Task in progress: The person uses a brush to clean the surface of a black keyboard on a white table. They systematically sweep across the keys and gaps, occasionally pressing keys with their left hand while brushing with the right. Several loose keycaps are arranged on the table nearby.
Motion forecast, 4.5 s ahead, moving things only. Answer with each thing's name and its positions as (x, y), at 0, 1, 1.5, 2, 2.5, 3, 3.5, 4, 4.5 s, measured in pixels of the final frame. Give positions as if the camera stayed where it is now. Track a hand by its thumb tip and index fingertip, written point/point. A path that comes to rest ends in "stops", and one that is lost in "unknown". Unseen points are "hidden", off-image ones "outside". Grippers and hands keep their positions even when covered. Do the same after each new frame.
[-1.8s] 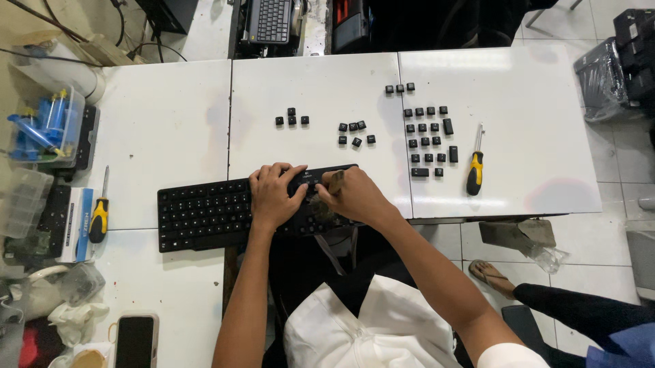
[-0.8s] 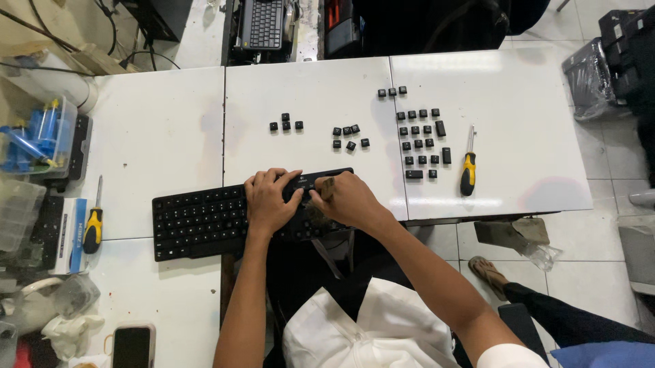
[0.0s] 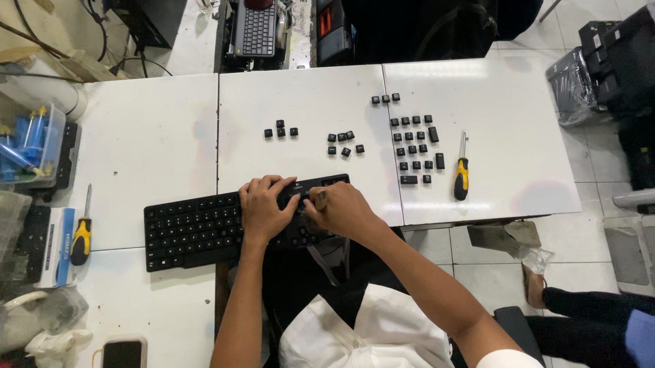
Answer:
small wooden-handled paintbrush: (316, 206) (320, 199) (327, 199) (323, 196) (321, 202) (320, 217) (329, 237) (337, 220) (335, 205)
left hand: (298, 196)/(294, 181) (283, 179)/(284, 167) (261, 153)/(263, 151) (272, 180)/(267, 159) (273, 179)/(269, 166) (274, 179)/(271, 166) (273, 178)/(272, 179) stops
right hand: (308, 201)/(315, 205) (309, 198)/(302, 186) (316, 194)/(310, 183) (314, 191)/(309, 181) (308, 198)/(303, 199) (303, 217)/(298, 216) (311, 233)/(306, 234) (320, 213)/(314, 216) (319, 199)/(311, 197)

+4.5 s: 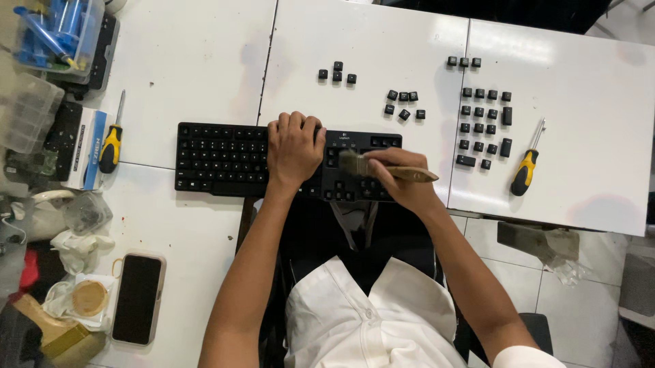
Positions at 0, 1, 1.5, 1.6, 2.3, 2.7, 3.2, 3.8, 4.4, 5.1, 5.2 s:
small wooden-handled paintbrush: (387, 169) (370, 145) (376, 133) (388, 150) (411, 180) (443, 163) (447, 156) (431, 181) (426, 192) (433, 171) (426, 171)
left hand: (324, 128)/(316, 129) (312, 127)/(315, 130) (309, 131)/(316, 130) (325, 131)/(316, 130) (339, 144)/(316, 131) (339, 142)/(315, 130) (340, 144)/(316, 131) (340, 145)/(316, 131) (375, 167)/(375, 137) (369, 167)/(375, 138) (361, 163)/(374, 138)
right hand: (370, 159)/(363, 155) (357, 138)/(353, 129) (361, 127)/(360, 121) (367, 154)/(366, 146) (394, 182)/(390, 177) (422, 158)/(421, 151) (430, 148)/(427, 139) (415, 180)/(411, 171) (416, 201)/(424, 192) (423, 176)/(428, 172) (419, 174)/(424, 171)

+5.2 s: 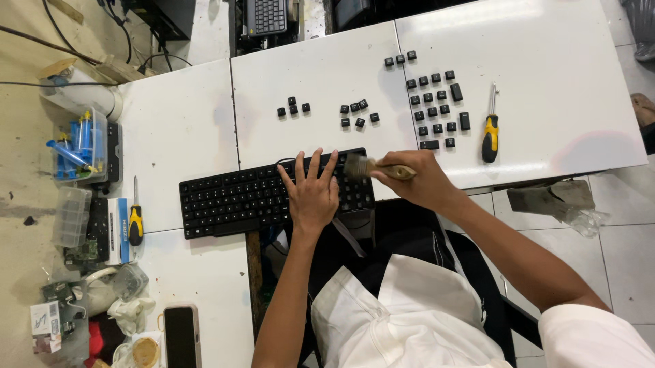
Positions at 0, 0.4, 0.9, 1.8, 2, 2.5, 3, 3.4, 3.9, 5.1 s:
small wooden-handled paintbrush: (379, 170) (397, 143) (395, 162) (381, 200) (378, 184) (378, 175) (386, 168) (401, 153) (363, 155) (346, 170)
left hand: (333, 178)/(337, 152) (333, 178)/(329, 150) (332, 177)/(327, 151) (331, 177)/(328, 151) (332, 177)/(328, 151) (332, 178)/(328, 151) (332, 179)/(329, 152) (332, 178)/(328, 151) (332, 178)/(328, 151) (302, 172)/(301, 143)
right hand: (373, 174)/(377, 170) (390, 150)/(392, 140) (391, 166)/(392, 161) (376, 209)/(377, 205) (375, 192)/(375, 189) (371, 180)/(372, 174) (378, 169)/(379, 168) (390, 149)/(397, 153) (350, 150)/(362, 153) (333, 171)/(344, 174)

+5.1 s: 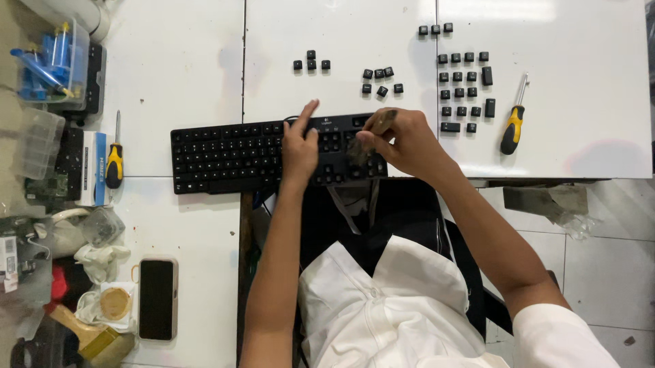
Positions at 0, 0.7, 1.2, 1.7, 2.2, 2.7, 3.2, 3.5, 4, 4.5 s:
small wooden-handled paintbrush: (370, 135) (352, 144) (371, 129) (345, 132) (374, 148) (384, 162) (425, 214) (418, 205) (416, 195) (391, 147)
left hand: (313, 133)/(317, 101) (304, 126)/(316, 114) (303, 126)/(316, 117) (304, 126)/(316, 117) (304, 126)/(316, 118) (303, 126)/(316, 117) (302, 123)/(315, 115) (300, 118)/(314, 111) (303, 113)/(317, 106) (309, 115)/(321, 112)
right hand: (356, 133)/(367, 139) (340, 151)/(351, 153) (360, 131)/(363, 129) (334, 133)/(341, 137) (359, 145)/(364, 149) (371, 173)/(376, 170) (407, 209)/(419, 215) (398, 206)/(405, 200) (400, 204)/(406, 199) (378, 157)/(385, 153)

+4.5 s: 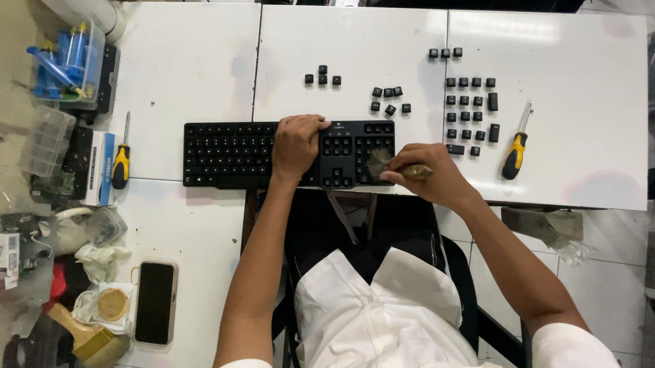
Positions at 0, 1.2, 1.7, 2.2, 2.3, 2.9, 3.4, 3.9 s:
small wooden-handled paintbrush: (398, 169) (413, 174) (414, 174) (415, 176) (416, 176) (413, 176) stops
left hand: (317, 128)/(329, 126) (267, 118)/(257, 94) (273, 138)/(216, 125) (267, 141)/(225, 121) (267, 140)/(226, 121) (269, 146)/(232, 126) (269, 145)/(259, 142) (293, 160)/(254, 140)
right hand: (384, 177)/(392, 173) (398, 173)/(400, 169) stops

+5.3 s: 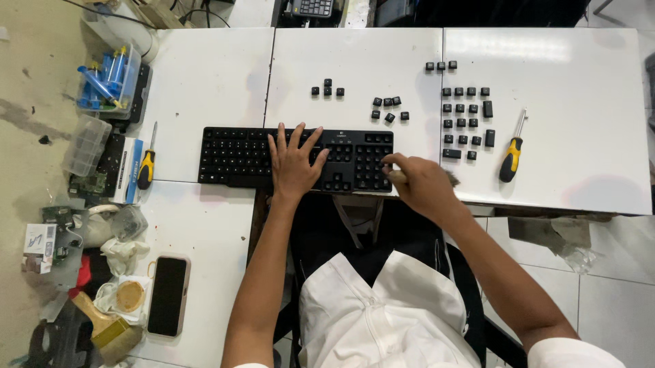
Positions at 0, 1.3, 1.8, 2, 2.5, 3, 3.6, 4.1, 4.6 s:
small wooden-handled paintbrush: (422, 179) (413, 179) (405, 185) (406, 187) (411, 188) stops
black arrow keycap: (315, 91) (327, 177) (325, 185) stops
black arrow keycap: (327, 91) (327, 91) (327, 91) (327, 91) (327, 91) (327, 91) (327, 91) (328, 95) (329, 106)
left hand: (327, 151)/(321, 130) (327, 182)/(329, 171) (326, 191)/(326, 181) (325, 194)/(326, 184) (325, 194)/(327, 186) (329, 187)/(323, 196) (320, 115)/(317, 105) (326, 103)/(327, 91) (326, 113)/(327, 101)
right hand: (388, 173)/(385, 163) (375, 178)/(376, 167) (366, 182)/(370, 178) (364, 197)/(370, 178) (371, 196)/(372, 179) (370, 193)/(369, 178) stops

